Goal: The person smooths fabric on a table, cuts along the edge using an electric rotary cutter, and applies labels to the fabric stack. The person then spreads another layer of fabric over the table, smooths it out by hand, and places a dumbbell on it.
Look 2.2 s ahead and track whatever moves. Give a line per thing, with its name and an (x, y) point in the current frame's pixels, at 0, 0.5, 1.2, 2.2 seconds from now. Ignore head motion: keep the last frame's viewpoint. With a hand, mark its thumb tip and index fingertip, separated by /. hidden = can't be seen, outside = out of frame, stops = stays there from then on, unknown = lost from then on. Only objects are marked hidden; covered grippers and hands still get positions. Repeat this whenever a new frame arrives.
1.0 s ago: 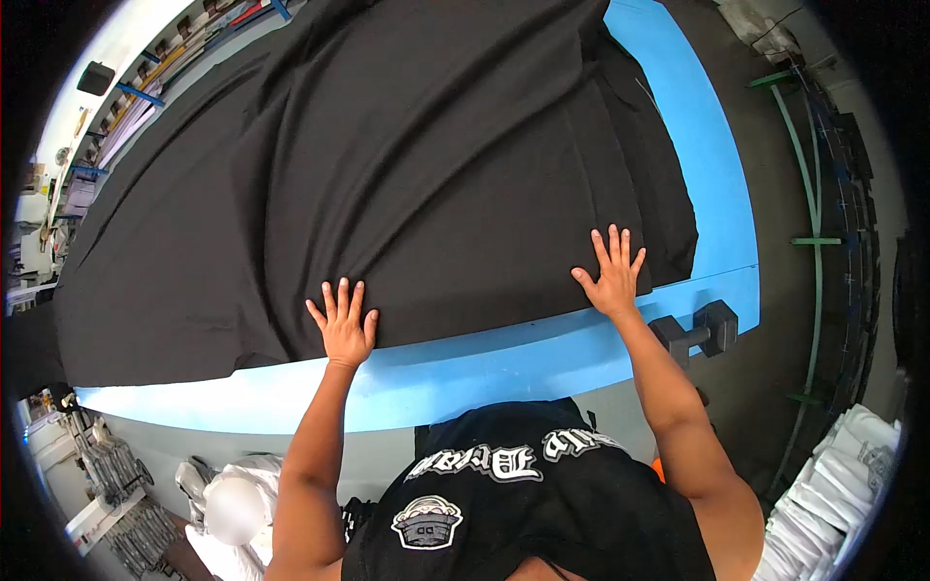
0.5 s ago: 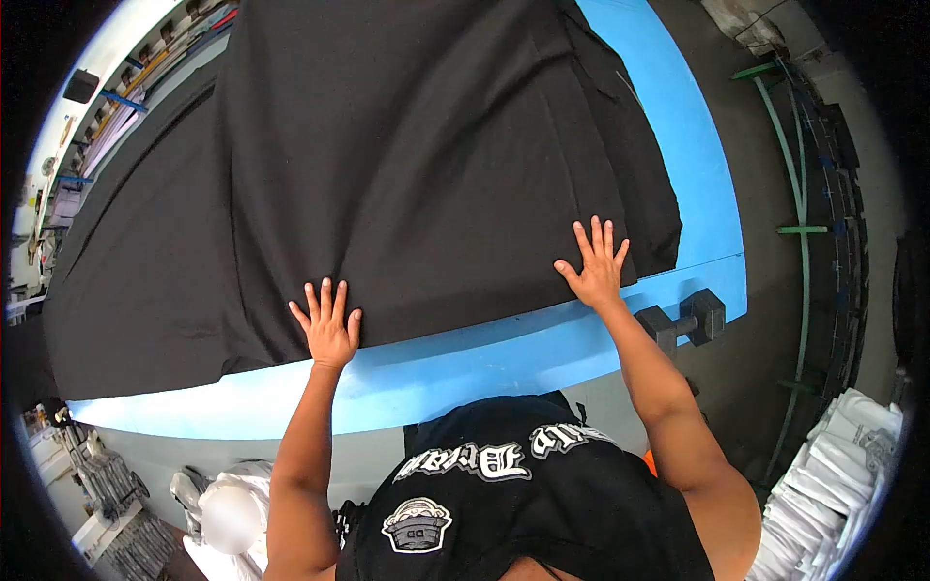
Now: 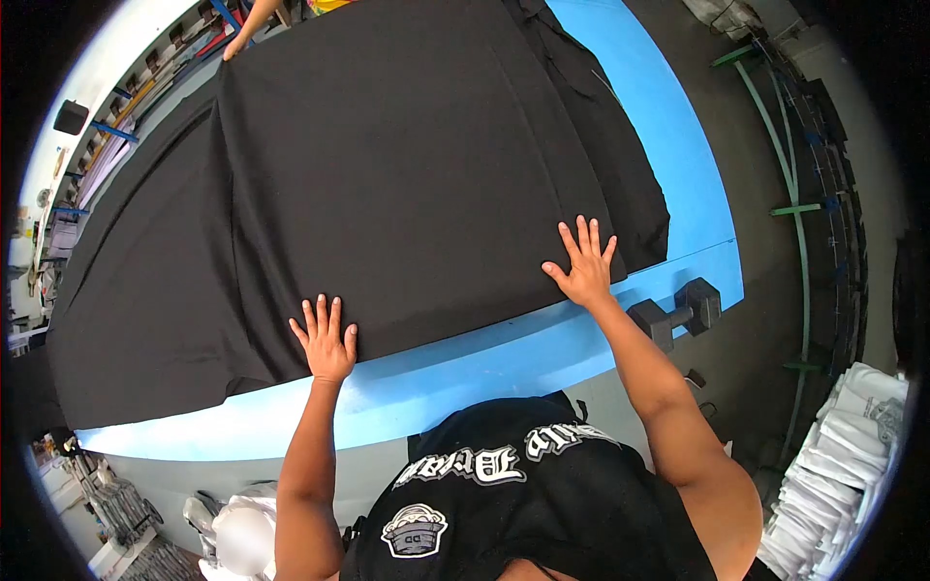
left hand: (352, 325)/(334, 299) (352, 324)/(336, 298) (402, 313)/(383, 285) (426, 299)/(398, 273)

